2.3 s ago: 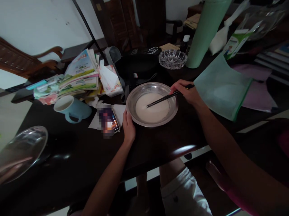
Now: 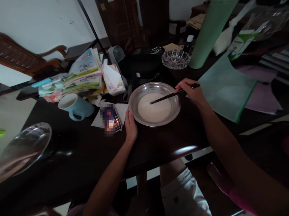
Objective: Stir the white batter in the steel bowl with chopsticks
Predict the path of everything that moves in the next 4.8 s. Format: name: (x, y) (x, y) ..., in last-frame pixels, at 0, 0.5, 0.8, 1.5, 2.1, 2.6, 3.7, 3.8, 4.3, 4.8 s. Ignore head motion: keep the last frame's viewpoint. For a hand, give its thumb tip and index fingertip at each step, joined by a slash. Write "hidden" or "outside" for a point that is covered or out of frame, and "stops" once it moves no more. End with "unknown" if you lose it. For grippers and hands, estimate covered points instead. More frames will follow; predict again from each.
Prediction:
pair of black chopsticks: (175, 94) (179, 95) (175, 94) (173, 98) (181, 96) (174, 98) (176, 98) (174, 95) (178, 94) (178, 96)

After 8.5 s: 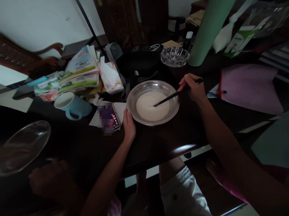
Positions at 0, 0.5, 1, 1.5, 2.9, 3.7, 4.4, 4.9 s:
pair of black chopsticks: (178, 93) (173, 96) (173, 94) (178, 94) (175, 93) (174, 97) (176, 97) (172, 95)
right hand: (182, 76)/(178, 86) (178, 79)/(175, 87) (178, 80)/(174, 87) (181, 77)/(177, 86) (179, 78)/(175, 87) (179, 79)/(176, 88) (181, 78)/(176, 88) (178, 81)/(174, 88)

